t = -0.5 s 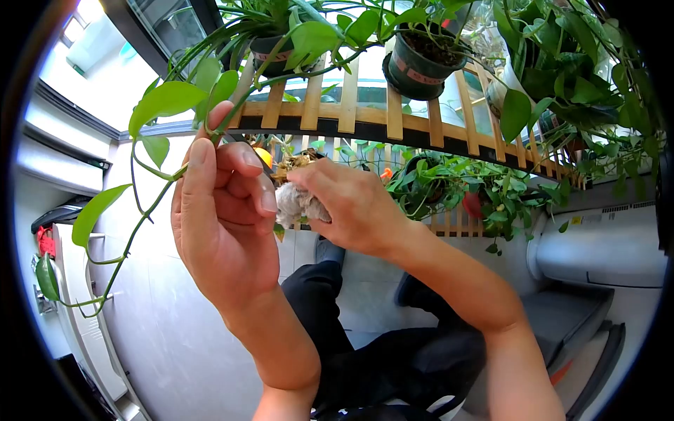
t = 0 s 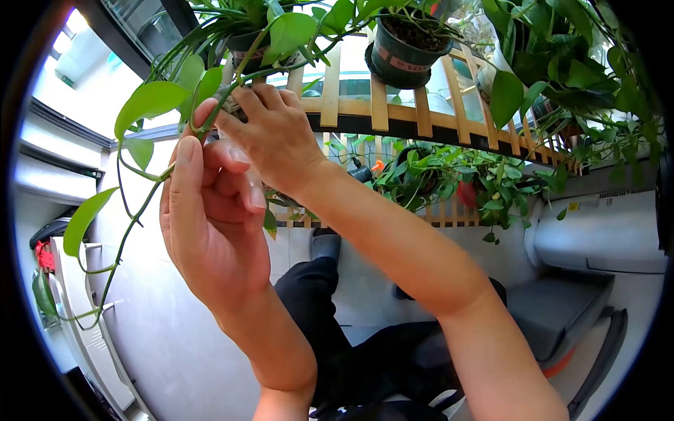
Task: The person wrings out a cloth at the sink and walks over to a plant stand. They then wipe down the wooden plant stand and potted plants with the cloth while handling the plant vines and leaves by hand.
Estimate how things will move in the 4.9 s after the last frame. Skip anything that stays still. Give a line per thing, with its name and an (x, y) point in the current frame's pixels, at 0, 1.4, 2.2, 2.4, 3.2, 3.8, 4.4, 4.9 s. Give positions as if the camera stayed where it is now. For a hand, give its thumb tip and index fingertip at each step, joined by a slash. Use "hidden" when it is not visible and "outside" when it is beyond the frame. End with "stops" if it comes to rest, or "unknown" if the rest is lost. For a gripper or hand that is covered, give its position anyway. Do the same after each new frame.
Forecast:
gray cleaning cloth: (233, 103) (342, 75) (320, 88) (320, 98) (319, 96) (313, 74) (307, 55) (307, 74)
long trailing pothos vine: (196, 137) (199, 127) (196, 140) (194, 137) (200, 133) (210, 128) (209, 127) (205, 126)
left hand: (178, 149)/(206, 107) (183, 141)/(205, 87) (180, 148)/(207, 85) (177, 151)/(202, 87) (185, 143)/(213, 84) (189, 142)/(216, 86) (189, 142)/(214, 86) (188, 139)/(210, 92)
right hand: (235, 127)/(216, 104) (351, 85)/(370, 51) (323, 45)/(329, 36) (311, 35)/(323, 30) (319, 63)/(312, 54) (311, 25)/(319, 21) (316, 54)/(306, 41) (326, 66)/(317, 53)

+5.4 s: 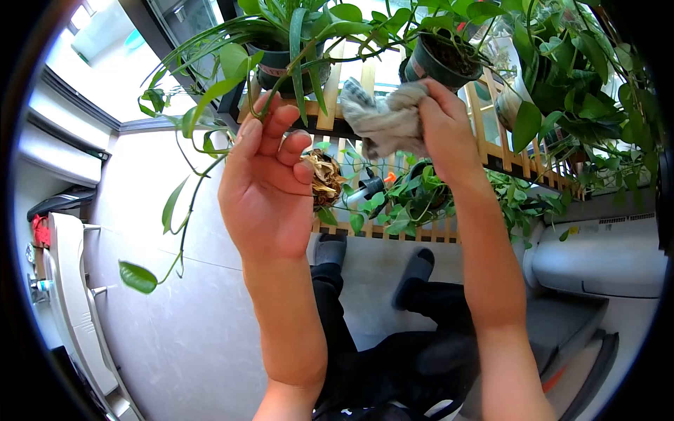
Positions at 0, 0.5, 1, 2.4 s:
gray cleaning cloth: (385, 118) (452, 268) (433, 288) (418, 298)
long trailing pothos vine: (253, 120) (250, 128) (227, 69) (240, 96)
left hand: (242, 125)/(268, 96) (248, 134)/(262, 119) (252, 83)/(253, 79) (305, 108)/(311, 110)
right hand: (419, 96)/(400, 92) (469, 225)/(459, 229) (446, 254)/(440, 256) (433, 272)/(422, 270)

